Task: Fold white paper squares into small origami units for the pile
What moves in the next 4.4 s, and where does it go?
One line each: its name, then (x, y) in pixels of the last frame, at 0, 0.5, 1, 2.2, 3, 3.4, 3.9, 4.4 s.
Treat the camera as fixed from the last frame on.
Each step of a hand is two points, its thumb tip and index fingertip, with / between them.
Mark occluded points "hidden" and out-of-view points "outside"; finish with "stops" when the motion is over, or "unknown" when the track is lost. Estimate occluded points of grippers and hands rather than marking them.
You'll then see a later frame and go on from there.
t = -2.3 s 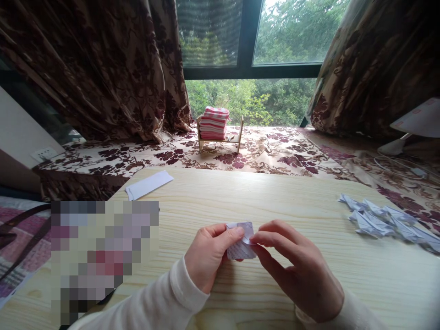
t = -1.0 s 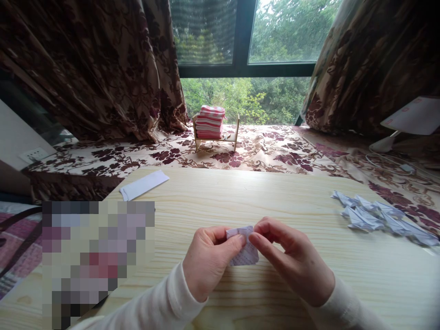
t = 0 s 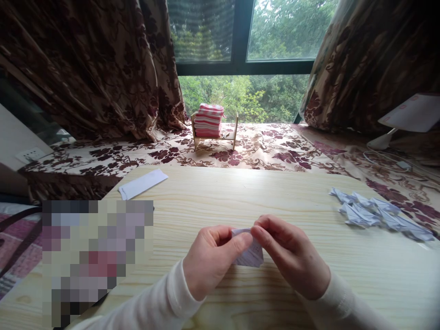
small folded white paper square: (247, 248) (247, 252) (248, 259) (235, 237) (237, 241) stops
left hand: (258, 238)/(259, 245) (257, 245)/(253, 260) (255, 251)/(245, 264) (244, 232)/(251, 243) (245, 236)/(249, 249) (246, 238)/(253, 252) (250, 241)/(251, 256) (248, 241)/(251, 257)
right hand: (253, 229)/(257, 245) (251, 233)/(256, 253) (248, 237)/(256, 259) (252, 241)/(246, 231) (254, 238)/(249, 240) (254, 239)/(253, 245) (252, 240)/(253, 248) (252, 239)/(254, 251)

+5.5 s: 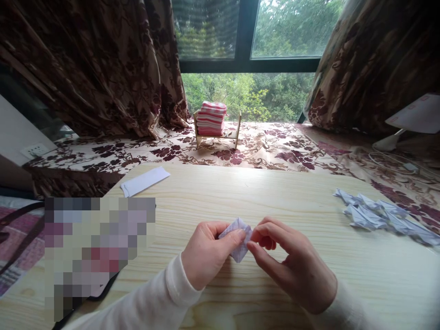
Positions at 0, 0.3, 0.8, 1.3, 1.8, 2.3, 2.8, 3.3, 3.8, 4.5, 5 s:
small folded white paper square: (236, 239) (238, 240) (240, 243) (240, 243) (239, 242) (239, 237) (241, 239) (241, 241) (241, 243) (249, 240) (251, 250)
left hand: (250, 232)/(253, 246) (249, 235)/(252, 250) (245, 243)/(250, 252) (242, 244)/(245, 255) (247, 238)/(247, 252) (240, 233)/(242, 250) (251, 235)/(255, 242) (251, 238)/(254, 246) (254, 241)/(253, 247) (253, 236)/(256, 248) (261, 245)/(262, 263)
right hand: (252, 243)/(254, 251) (253, 241)/(256, 251) (254, 243)/(253, 251) (255, 243)/(247, 247) (255, 245)/(251, 257) (250, 236)/(251, 246) (249, 234)/(250, 248) (251, 234)/(258, 256) (249, 237)/(259, 259) (263, 223)/(262, 245) (253, 235)/(256, 252)

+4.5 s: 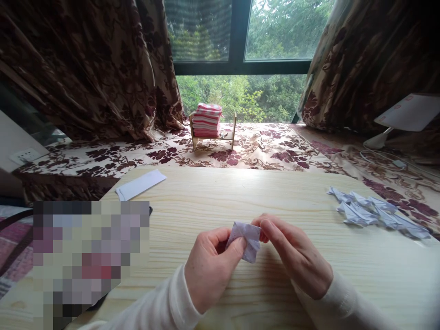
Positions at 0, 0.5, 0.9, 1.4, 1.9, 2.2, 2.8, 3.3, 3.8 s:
small folded white paper square: (245, 241) (247, 250) (240, 232) (238, 233) (240, 237) (239, 238) (240, 249) stops
left hand: (248, 237)/(252, 249) (256, 246)/(258, 263) (247, 230)/(250, 230) (245, 227)/(244, 234) (251, 236)/(251, 239) (253, 239)/(252, 242) (251, 245)/(251, 253) (250, 250)/(250, 256) (249, 249)/(248, 256)
right hand: (258, 224)/(257, 245) (248, 236)/(252, 253) (255, 228)/(251, 239) (253, 231)/(251, 249) (255, 233)/(252, 224) (252, 236)/(248, 228) (251, 240)/(247, 231) (251, 242)/(248, 239) (253, 239)/(250, 238)

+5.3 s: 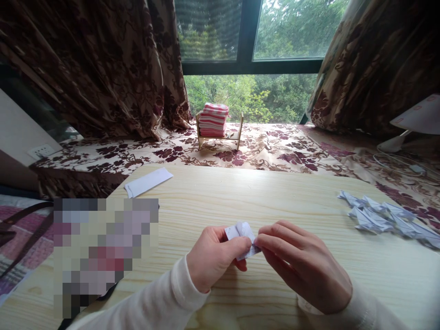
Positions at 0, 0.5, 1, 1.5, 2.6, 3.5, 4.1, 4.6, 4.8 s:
small folded white paper square: (243, 240) (241, 238) (243, 239) (241, 238) (244, 235) (243, 237) (246, 249) (243, 241) (243, 239)
left hand: (255, 242)/(251, 255) (254, 238)/(254, 251) (256, 241)/(253, 252) (250, 232)/(248, 237) (255, 231)/(255, 234) (252, 233)/(255, 242) (254, 245)/(257, 256) (255, 236)/(256, 245) (253, 231)/(254, 245)
right hand: (265, 244)/(253, 252) (259, 243)/(256, 241) (257, 238)/(259, 250) (264, 235)/(256, 227) (259, 241)/(257, 245) (259, 237)/(261, 242) (258, 238)/(258, 250) (260, 239)/(255, 240) (261, 240)/(253, 243)

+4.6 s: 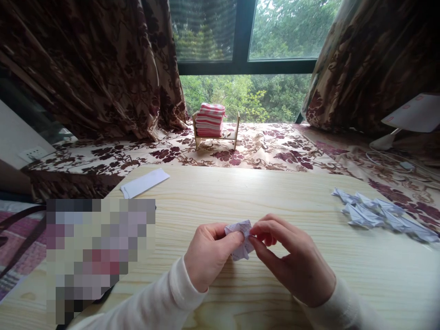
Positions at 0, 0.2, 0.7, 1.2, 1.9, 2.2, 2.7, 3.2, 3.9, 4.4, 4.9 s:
small folded white paper square: (239, 239) (238, 238) (242, 245) (241, 241) (242, 244) (244, 245) (250, 263) (250, 263) (237, 233) (236, 233) (235, 236)
left hand: (250, 234)/(252, 243) (249, 230)/(250, 243) (251, 236)/(253, 249) (248, 238)/(250, 248) (249, 241)/(250, 250) (253, 240)/(256, 248) (260, 250)/(254, 265) (261, 252)/(256, 266) (250, 229)/(251, 237) (246, 228)/(248, 237) (245, 231)/(245, 243)
right hand: (256, 237)/(250, 238) (256, 238)/(249, 241) (256, 240)/(256, 248) (254, 235)/(256, 241) (252, 241)/(255, 254) (255, 233)/(261, 253) (251, 241)/(268, 263) (255, 236)/(270, 260) (253, 241)/(248, 237) (253, 243)/(247, 231) (256, 240)/(248, 238)

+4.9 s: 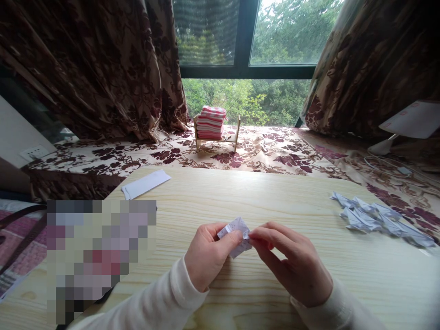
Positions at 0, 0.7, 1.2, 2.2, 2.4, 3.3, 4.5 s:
small folded white paper square: (236, 237) (238, 242) (238, 239) (248, 237) (249, 239) (246, 248) (235, 233)
left hand: (246, 233)/(246, 245) (246, 239)/(249, 252) (253, 242)/(249, 253) (255, 249)/(259, 249) (247, 233)/(254, 244) (246, 236)/(242, 253) (245, 229)/(246, 241)
right hand: (257, 242)/(249, 239) (254, 241)/(254, 249) (254, 242)/(254, 248) (259, 234)/(265, 248) (260, 236)/(266, 249) (255, 244)/(264, 257) (254, 245)/(252, 246)

